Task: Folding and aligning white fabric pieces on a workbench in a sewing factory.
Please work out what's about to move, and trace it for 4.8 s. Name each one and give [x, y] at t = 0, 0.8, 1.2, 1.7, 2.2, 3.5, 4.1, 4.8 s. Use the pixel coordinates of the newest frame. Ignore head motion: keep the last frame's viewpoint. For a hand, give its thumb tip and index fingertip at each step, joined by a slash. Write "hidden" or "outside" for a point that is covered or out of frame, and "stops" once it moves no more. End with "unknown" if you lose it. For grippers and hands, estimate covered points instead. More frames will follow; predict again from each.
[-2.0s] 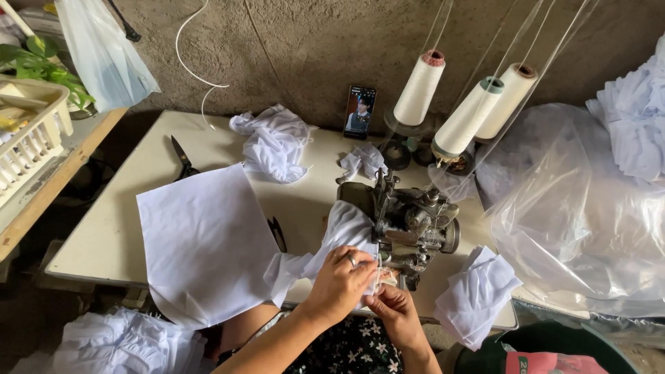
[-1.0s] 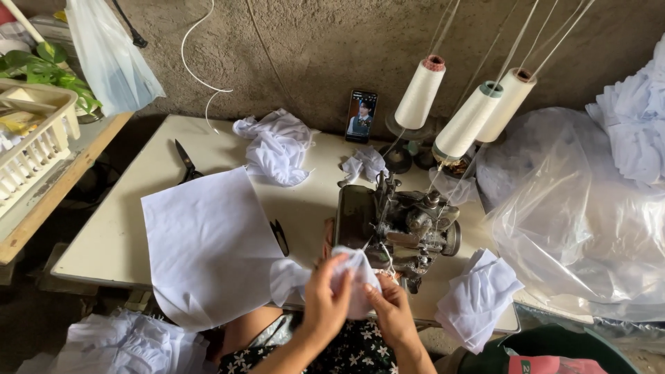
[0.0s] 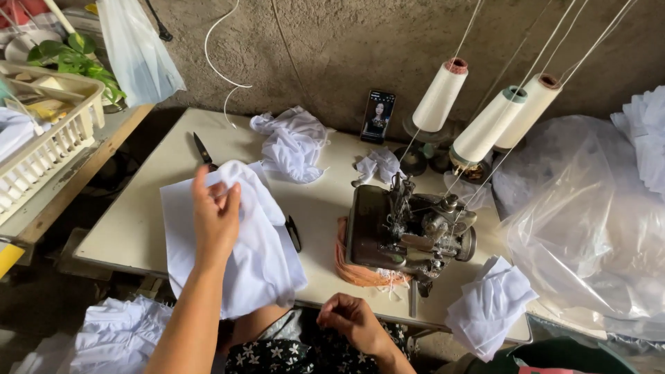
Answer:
white fabric garment piece: [253, 237] [262, 247] [266, 248] [262, 263] [267, 262] [282, 285] [277, 296] [280, 231]
left hand: [241, 194]/[215, 181] [263, 309]/[257, 296] [265, 308]/[260, 304] [223, 297]/[215, 285] [303, 315]/[303, 311] [337, 319]/[341, 320] [351, 348]/[344, 349] [191, 176]/[198, 160]
right hand: [323, 314]/[322, 317] outside/[308, 346] [274, 312]/[269, 314] [306, 300]/[319, 312] [317, 305]/[315, 307] [339, 331]/[339, 321] [338, 369]/[335, 301] [393, 176]/[384, 183]

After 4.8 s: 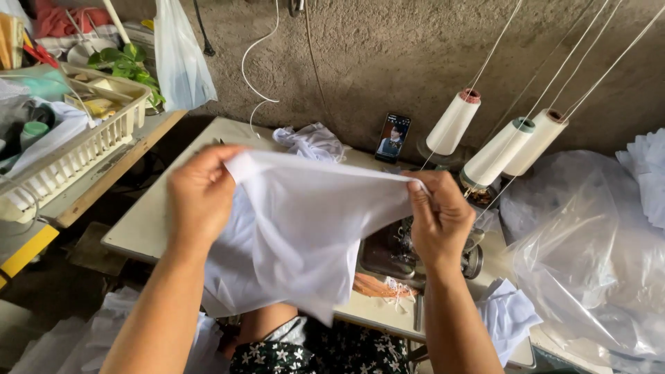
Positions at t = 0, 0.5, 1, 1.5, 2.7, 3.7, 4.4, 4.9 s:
white fabric garment piece: [310, 220] [278, 255] [285, 269] [272, 268] stops
small white fabric strip: hidden hidden hidden [497, 320] [360, 281] [322, 290] [296, 284] [296, 270]
left hand: [236, 167]/[244, 154] [234, 202]/[232, 211] [287, 235]/[280, 220] [353, 287]/[355, 281] [356, 240]/[355, 236] [304, 257]/[302, 250] [268, 247]/[274, 237] [289, 232]/[285, 234]
right hand: [414, 180]/[404, 186] [328, 304]/[327, 314] [526, 336]/[528, 334] [486, 320]/[482, 317] [380, 301]/[380, 305] [341, 330]/[337, 329] [322, 309]/[330, 304] [303, 291]/[304, 290]

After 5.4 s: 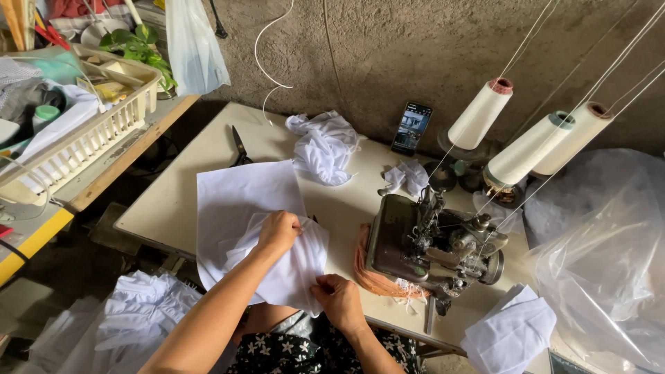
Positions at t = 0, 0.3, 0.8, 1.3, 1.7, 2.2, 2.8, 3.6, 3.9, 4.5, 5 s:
white fabric garment piece: [287, 264] [285, 267] [290, 273] [336, 280] [348, 287] [338, 280] [335, 279] [340, 281] [343, 281] [341, 283] [348, 285]
small white fabric strip: [311, 265] [312, 266] [318, 270] [372, 284] [394, 307] [393, 320] [394, 316] [401, 299] [401, 300] [399, 300] [407, 291]
left hand: [300, 230]/[299, 232] [304, 231]/[302, 231] [319, 230]/[321, 228] [379, 234]/[380, 229] [413, 259]/[412, 256] [427, 299]/[419, 263] [419, 300]/[420, 271] [399, 324]/[397, 336] [395, 318]/[381, 337] [386, 355]/[380, 352] [412, 299]/[416, 283]
right hand: [312, 289]/[314, 280] [314, 289]/[316, 284] [323, 290]/[323, 287] [373, 325]/[375, 322] [383, 348]/[390, 334] [386, 355]/[398, 333] [389, 347]/[400, 331] [390, 349]/[391, 350] [403, 344]/[406, 339] [397, 326]/[390, 325] [422, 313]/[415, 300]

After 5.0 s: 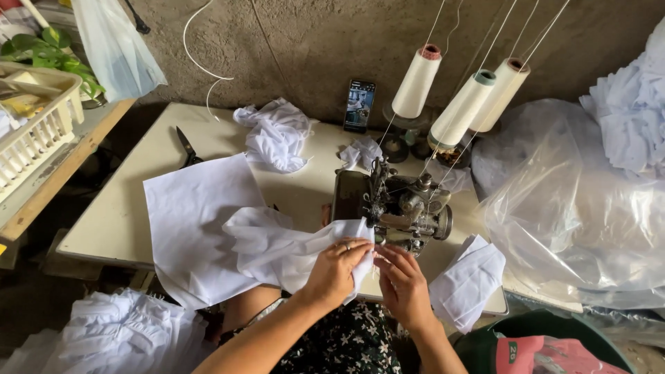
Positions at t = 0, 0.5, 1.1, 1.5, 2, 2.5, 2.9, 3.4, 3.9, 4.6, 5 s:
white fabric garment piece: [298, 253] [298, 249] [301, 243] [300, 239] [303, 234] [305, 227] [302, 224] [282, 234] [293, 240] [287, 261] [303, 269]
small white fabric strip: [364, 255] [357, 250] [362, 226] [360, 214] [359, 202] [353, 193] [350, 190] hidden hidden hidden hidden
left hand: [369, 262]/[371, 246] [367, 261]/[372, 247] [364, 262]/[371, 245] [372, 267]/[371, 250] [372, 255]/[375, 247] [370, 244]/[371, 240] [371, 235]/[370, 232] [344, 215]/[346, 213] [384, 253]/[379, 259] [262, 236]/[260, 237] [326, 277]/[321, 278]
right hand: [379, 272]/[371, 261] [378, 261]/[371, 249] [378, 256]/[372, 246] [379, 256]/[373, 249] [378, 259]/[371, 252] [382, 248]/[375, 239] [394, 279]/[390, 252] [363, 276]/[359, 271] [360, 276]/[358, 272] [296, 335]/[299, 318] [351, 308]/[329, 276]

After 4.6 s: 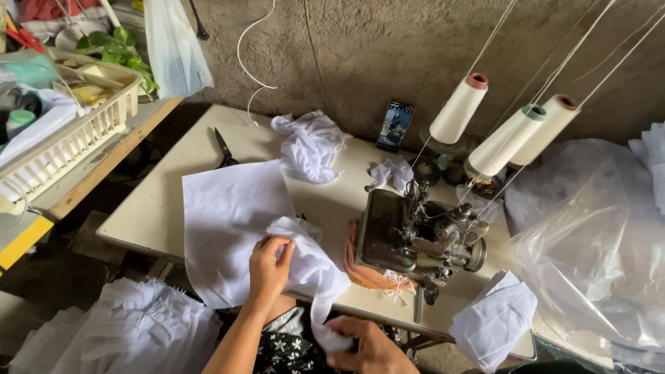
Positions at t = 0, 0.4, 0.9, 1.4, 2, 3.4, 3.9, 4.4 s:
white fabric garment piece: [314, 272] [336, 283] [346, 324] [295, 267] [267, 247] [274, 251] stops
left hand: [292, 244]/[290, 244] [360, 296]/[354, 296] [315, 321]/[317, 309] [264, 167]/[267, 181] [182, 199]/[192, 206] unknown
right hand: [320, 350]/[322, 332] [389, 333]/[363, 295] [389, 334]/[393, 333] [364, 274]/[363, 263] [305, 293]/[307, 269] [488, 339]/[488, 338] [464, 326]/[467, 323] [480, 327]/[477, 328]

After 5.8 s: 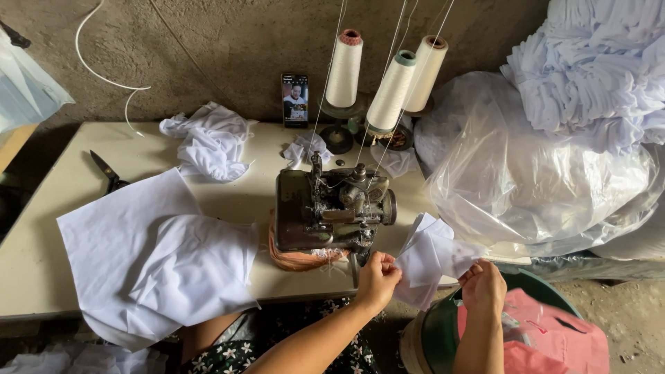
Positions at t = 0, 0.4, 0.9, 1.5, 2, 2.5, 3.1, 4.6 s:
small white fabric strip: [457, 258] [465, 259] [516, 254] [368, 306] [290, 275] [255, 297] [260, 293] [228, 335]
left hand: [400, 270]/[395, 264] [386, 277]/[386, 268] [414, 305]/[415, 279] [349, 329]/[353, 318] [265, 265]/[265, 260] [257, 268]/[258, 269] [246, 330]/[260, 309] [194, 296]/[179, 306]
right hand: [472, 260]/[474, 263] [474, 253]/[485, 251] [547, 265]/[557, 262] [426, 289]/[410, 281] [338, 305]/[334, 277] [269, 313]/[256, 300] [275, 256]/[274, 254] [253, 363]/[249, 369]

